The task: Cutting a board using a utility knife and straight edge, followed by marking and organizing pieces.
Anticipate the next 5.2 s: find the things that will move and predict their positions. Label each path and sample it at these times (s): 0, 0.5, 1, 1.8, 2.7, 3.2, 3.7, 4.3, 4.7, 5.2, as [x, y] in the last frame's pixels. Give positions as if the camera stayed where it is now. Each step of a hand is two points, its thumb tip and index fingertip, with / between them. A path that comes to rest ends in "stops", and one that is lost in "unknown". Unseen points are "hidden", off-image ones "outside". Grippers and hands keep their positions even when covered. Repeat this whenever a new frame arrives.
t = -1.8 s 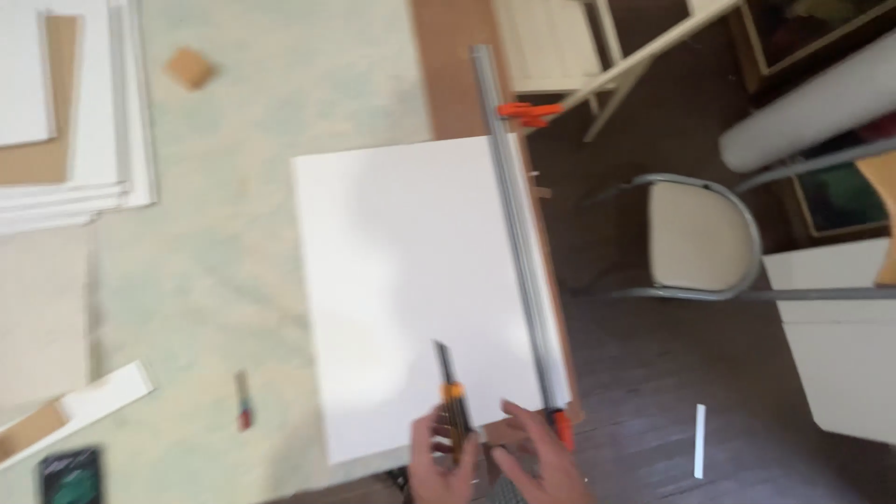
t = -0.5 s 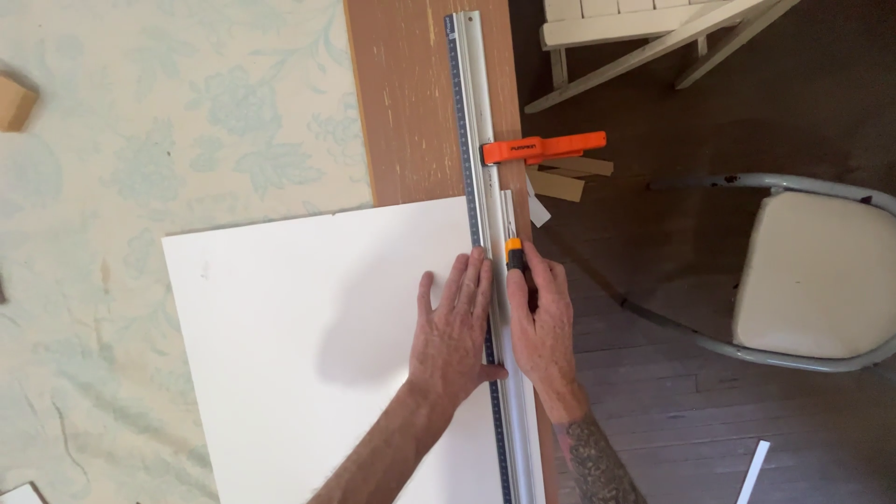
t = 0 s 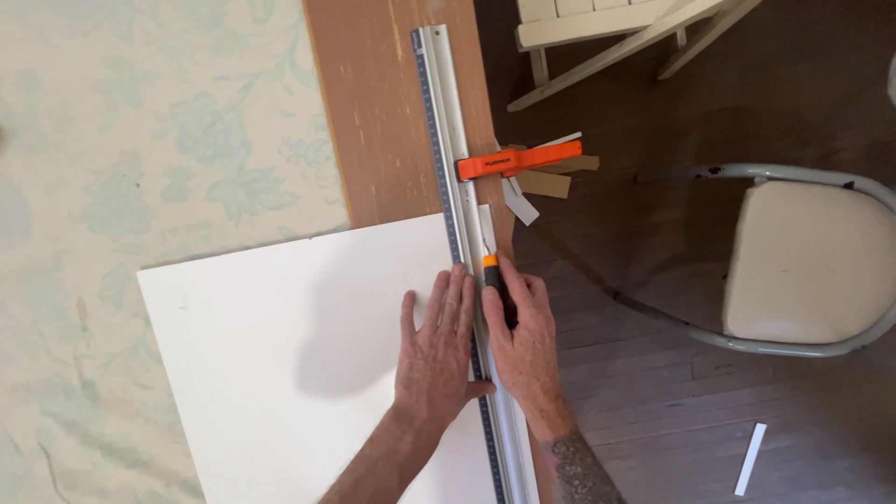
yellow and black utility knife: [493, 276] [495, 277] [494, 276] outside outside outside outside outside outside outside
left hand: [493, 385]/[470, 279] [491, 385]/[470, 280] [492, 385]/[470, 280] [487, 384]/[463, 274] outside/[486, 432] outside/[483, 427] outside/[484, 428] outside/[490, 428] stops
right hand: [492, 293]/[501, 257] [498, 292]/[502, 260] [495, 291]/[498, 256] outside/[576, 495] outside outside outside outside outside outside

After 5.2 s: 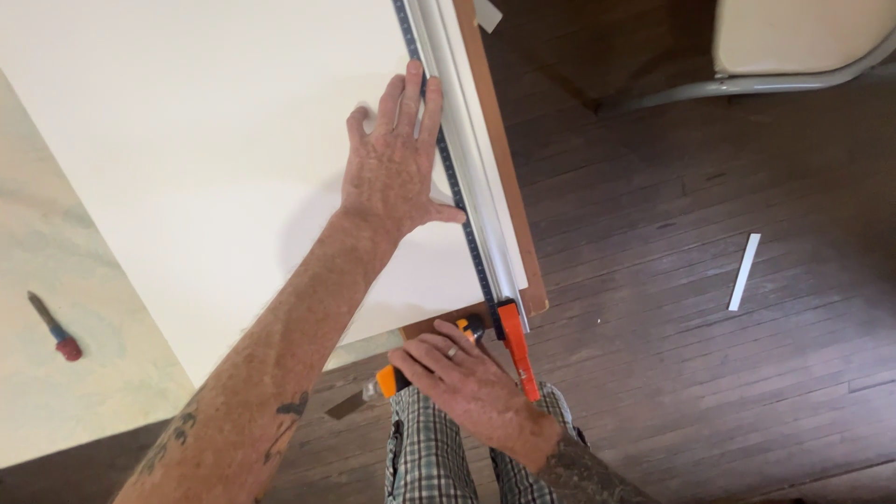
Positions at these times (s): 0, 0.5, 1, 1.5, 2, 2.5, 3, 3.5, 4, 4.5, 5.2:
yellow and black utility knife: [403, 374] [408, 363] [401, 384] [409, 379] [554, 359] [537, 358] [556, 254] outside outside outside outside
left hand: [463, 218]/[433, 83] [462, 218]/[434, 84] [462, 219]/[435, 82] [461, 218]/[434, 85] [458, 219]/[430, 83] [456, 218]/[426, 82] [456, 155]/[416, 39] [426, 43]/outside [434, 55]/outside [438, 38]/outside [440, 63]/outside
right hand: [467, 373]/[398, 347] [443, 365]/[396, 346] [442, 380]/[391, 362] [461, 388]/[396, 364] [560, 376]/[556, 343] [544, 374]/[542, 340] [557, 274]/[556, 242] outside outside outside outside

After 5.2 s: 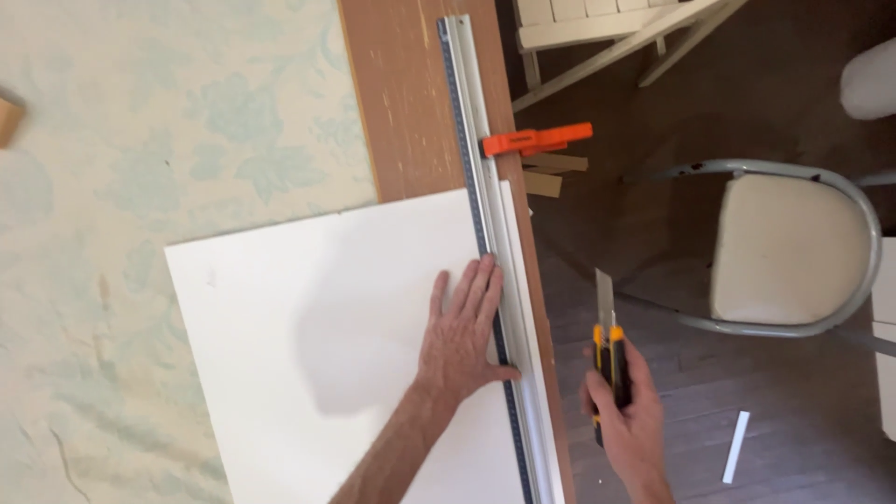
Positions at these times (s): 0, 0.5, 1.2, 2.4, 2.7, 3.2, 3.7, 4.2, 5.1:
yellow and black utility knife: [609, 350] outside [606, 441] [520, 246] [518, 248] [519, 256] [522, 281] [531, 340] [548, 442]
left hand: [518, 379]/[500, 270] [532, 452]/[516, 356] [530, 458]/[513, 356] [531, 461]/[517, 358] [529, 460]/[516, 358] [529, 459]/[513, 357] [527, 460]/[512, 357] stops
right hand: [595, 372]/[605, 335] outside/[638, 497] [597, 474]/[615, 414] [520, 281]/[521, 228] [519, 279]/[519, 227] [520, 286]/[520, 234] [524, 311]/[522, 259] [532, 368]/[531, 317] [550, 473]/[549, 425]

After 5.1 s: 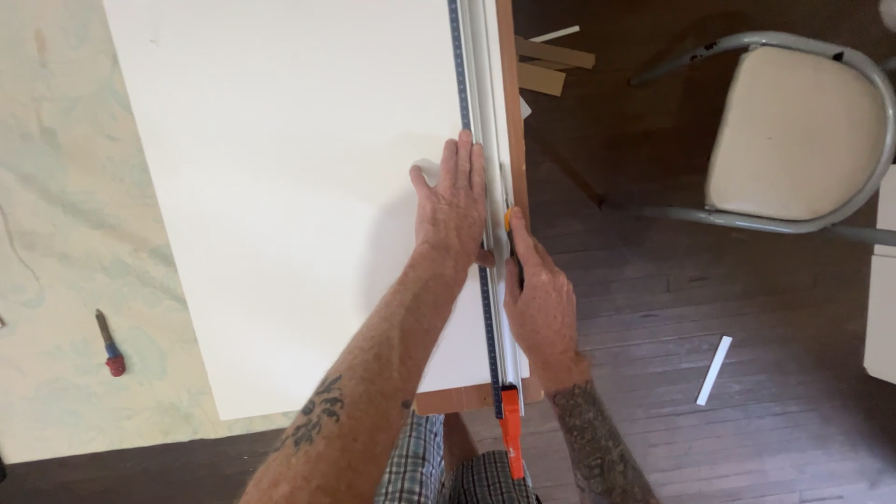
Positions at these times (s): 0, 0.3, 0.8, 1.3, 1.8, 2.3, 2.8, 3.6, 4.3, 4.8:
yellow and black utility knife: [510, 231] [514, 281] [522, 362] [528, 436] [556, 294] [500, 1] [492, 0] [489, 7] [491, 41] [498, 122]
right hand: [509, 265]/[512, 211] [514, 312]/[517, 261] [520, 401]/[528, 351] [530, 473]/[538, 428] [549, 328]/[566, 272] [497, 38]/outside [494, 38]/outside [491, 41]/outside [494, 75]/[494, 12] [499, 152]/[500, 91]

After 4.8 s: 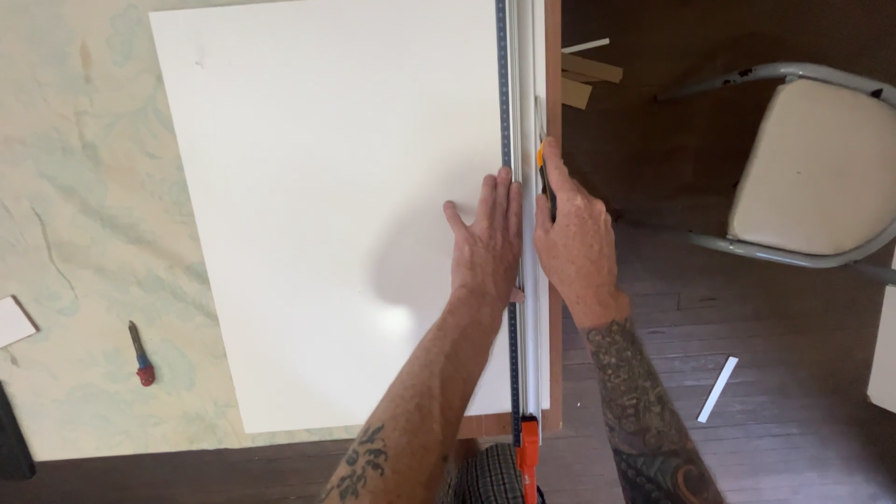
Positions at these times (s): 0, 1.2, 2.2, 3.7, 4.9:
yellow and black utility knife: [543, 168] [544, 439] [557, 57] [545, 137] [542, 435]
right hand: [541, 198]/[547, 137] [545, 478]/[553, 428] [549, 84]/[566, 18] [543, 169]/[546, 105] [542, 470]/[549, 419]

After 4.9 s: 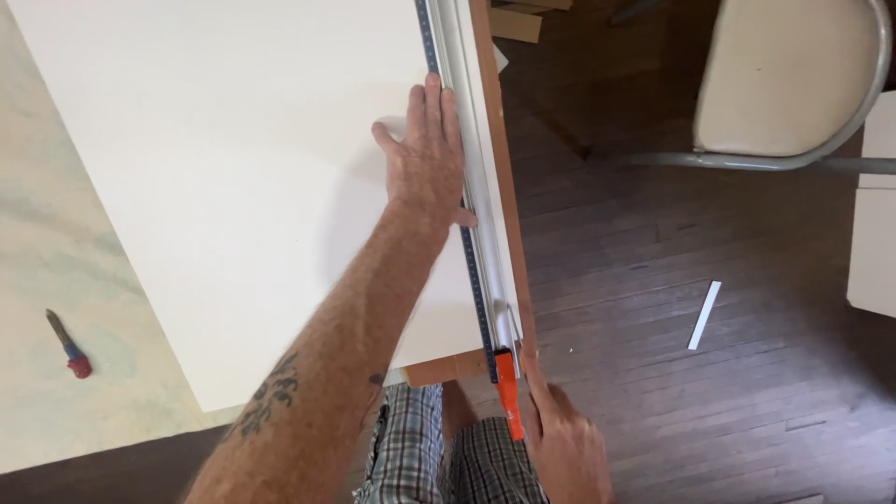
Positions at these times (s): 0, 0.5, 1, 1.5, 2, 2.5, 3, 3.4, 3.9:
yellow and black utility knife: [524, 367] [544, 227] outside outside outside outside [484, 118] [504, 227] [522, 366]
left hand: [476, 226]/[450, 90] [483, 227]/[461, 89] [478, 228]/[463, 100] [477, 228]/[464, 103] [478, 219]/[465, 98] [478, 226]/[462, 96] [467, 226]/[461, 97] [476, 226]/[454, 92] [474, 226]/[449, 91]
right hand: [528, 402]/[529, 349] [537, 266]/[552, 205] outside outside outside [477, 20]/outside [490, 153]/[484, 82] [506, 263]/[504, 200] [525, 397]/[527, 343]

